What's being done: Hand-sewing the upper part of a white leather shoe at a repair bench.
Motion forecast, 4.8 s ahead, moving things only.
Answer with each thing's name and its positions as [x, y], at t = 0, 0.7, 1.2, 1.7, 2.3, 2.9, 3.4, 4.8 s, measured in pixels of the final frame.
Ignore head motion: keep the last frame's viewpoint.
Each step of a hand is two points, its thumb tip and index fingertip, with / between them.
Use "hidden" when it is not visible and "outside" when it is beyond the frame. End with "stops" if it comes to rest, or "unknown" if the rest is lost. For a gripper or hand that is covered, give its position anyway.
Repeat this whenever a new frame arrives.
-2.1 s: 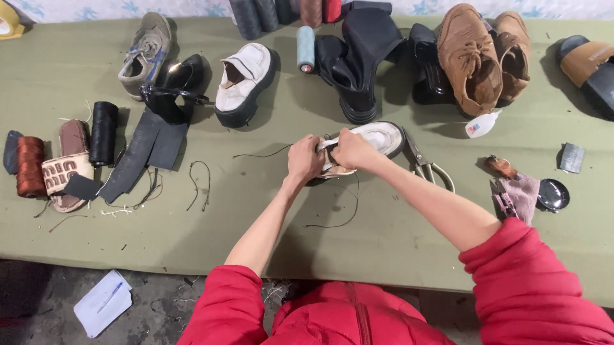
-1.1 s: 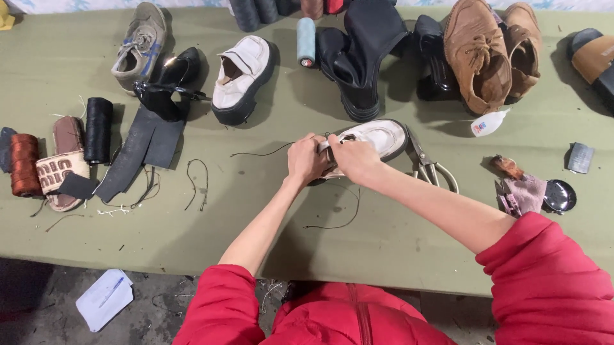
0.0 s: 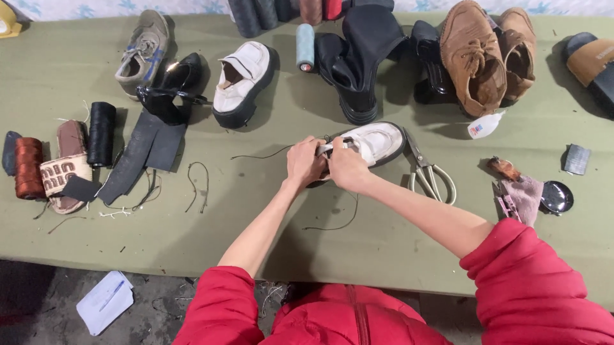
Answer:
white leather loafer with black sole: [358, 149] [356, 142] [351, 146] [345, 143] [345, 144] [353, 143] [352, 143] [356, 137]
black sewing thread: [263, 157] [263, 157] [263, 157] [281, 153] [272, 150] [261, 158] [261, 158] [266, 140]
left hand: [322, 156]/[325, 147] [320, 149]/[326, 141] [305, 137]/[309, 127] [322, 124]/[326, 134] [315, 133]/[316, 128] [310, 132]/[311, 131] [311, 128]/[311, 128] [329, 168]/[316, 129]
right hand: [331, 161]/[339, 151] [333, 166]/[339, 156] [334, 171]/[341, 163] [334, 177]/[343, 158] [333, 172]/[338, 161] [338, 166]/[336, 161] [339, 164]/[331, 164] [340, 161]/[333, 171]

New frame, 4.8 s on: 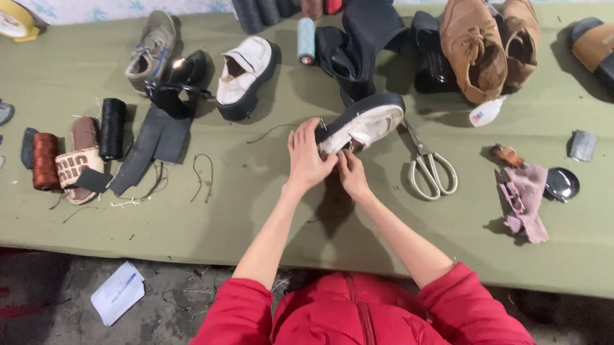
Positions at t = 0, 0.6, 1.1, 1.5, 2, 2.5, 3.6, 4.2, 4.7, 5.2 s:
left hand: [330, 158]/[317, 120] [326, 156]/[315, 123] [319, 145]/[314, 118] [320, 142]/[315, 114] [320, 140]/[314, 114] stops
right hand: [342, 152]/[336, 162] [336, 147]/[334, 157] [336, 144]/[331, 158] [337, 139]/[327, 154] [333, 146]/[339, 156] [334, 146]/[335, 159] [334, 143]/[329, 155] [337, 143]/[328, 156] [338, 145]/[328, 157] [338, 152]/[332, 163]

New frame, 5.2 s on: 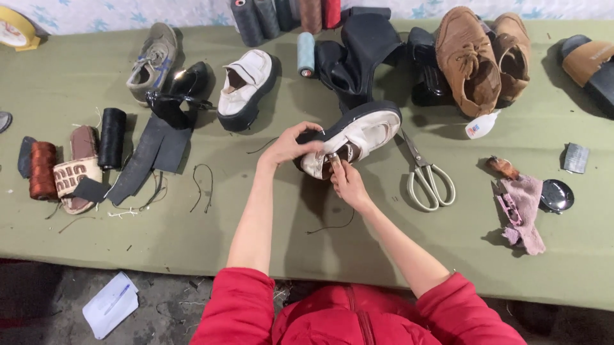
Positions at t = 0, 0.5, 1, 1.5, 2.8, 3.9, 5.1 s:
black sewing thread: [263, 146] [254, 151] [263, 147] [254, 152] [275, 115] stops
left hand: [322, 146]/[321, 127] [319, 129]/[322, 126] [320, 127]/[323, 125] [320, 121]/[317, 115] [329, 175]/[315, 130] [321, 152]/[319, 126] [323, 151]/[320, 126]

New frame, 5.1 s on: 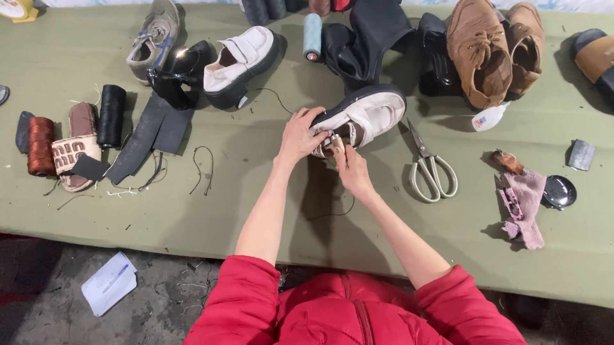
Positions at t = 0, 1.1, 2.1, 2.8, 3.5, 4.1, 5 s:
left hand: [326, 135]/[324, 110] [325, 138]/[320, 110] [327, 142]/[324, 102] [321, 99]/[318, 108] [320, 122]/[321, 106] [324, 142]/[322, 112] [323, 134]/[324, 112]

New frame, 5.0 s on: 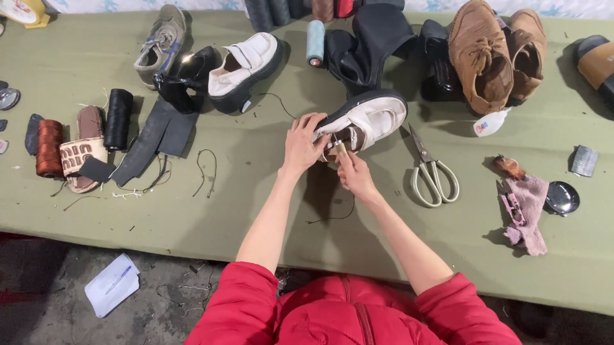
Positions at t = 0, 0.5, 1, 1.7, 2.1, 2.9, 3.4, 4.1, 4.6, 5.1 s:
left hand: [325, 138]/[325, 116] [325, 136]/[321, 106] [325, 135]/[312, 111] [324, 135]/[309, 117] [324, 136]/[309, 117] [329, 130]/[310, 111] [330, 118]/[325, 115] [332, 119]/[326, 115] [330, 118]/[328, 113] [335, 122]/[327, 115]
right hand: [343, 152]/[338, 163] [342, 157]/[349, 167] [346, 150]/[338, 161] [346, 155]/[350, 168] [352, 149]/[350, 160] [349, 151]/[356, 160] [345, 147]/[353, 146] [349, 141]/[347, 152] [353, 144]/[347, 152] [345, 153]/[355, 152]

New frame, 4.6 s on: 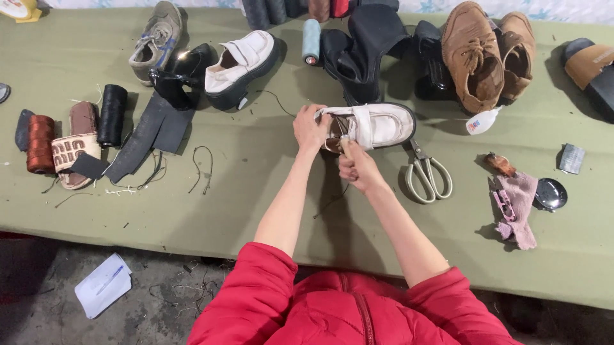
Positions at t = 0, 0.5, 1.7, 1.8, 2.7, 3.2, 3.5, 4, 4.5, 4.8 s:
wooden-handled sewing awl: [345, 143] [344, 143] [356, 155] [368, 150] [372, 131] stops
right hand: [350, 141]/[344, 149] [342, 150]/[352, 149] [361, 151]/[350, 158] [374, 142]/[360, 148] [368, 139]/[376, 128] stops

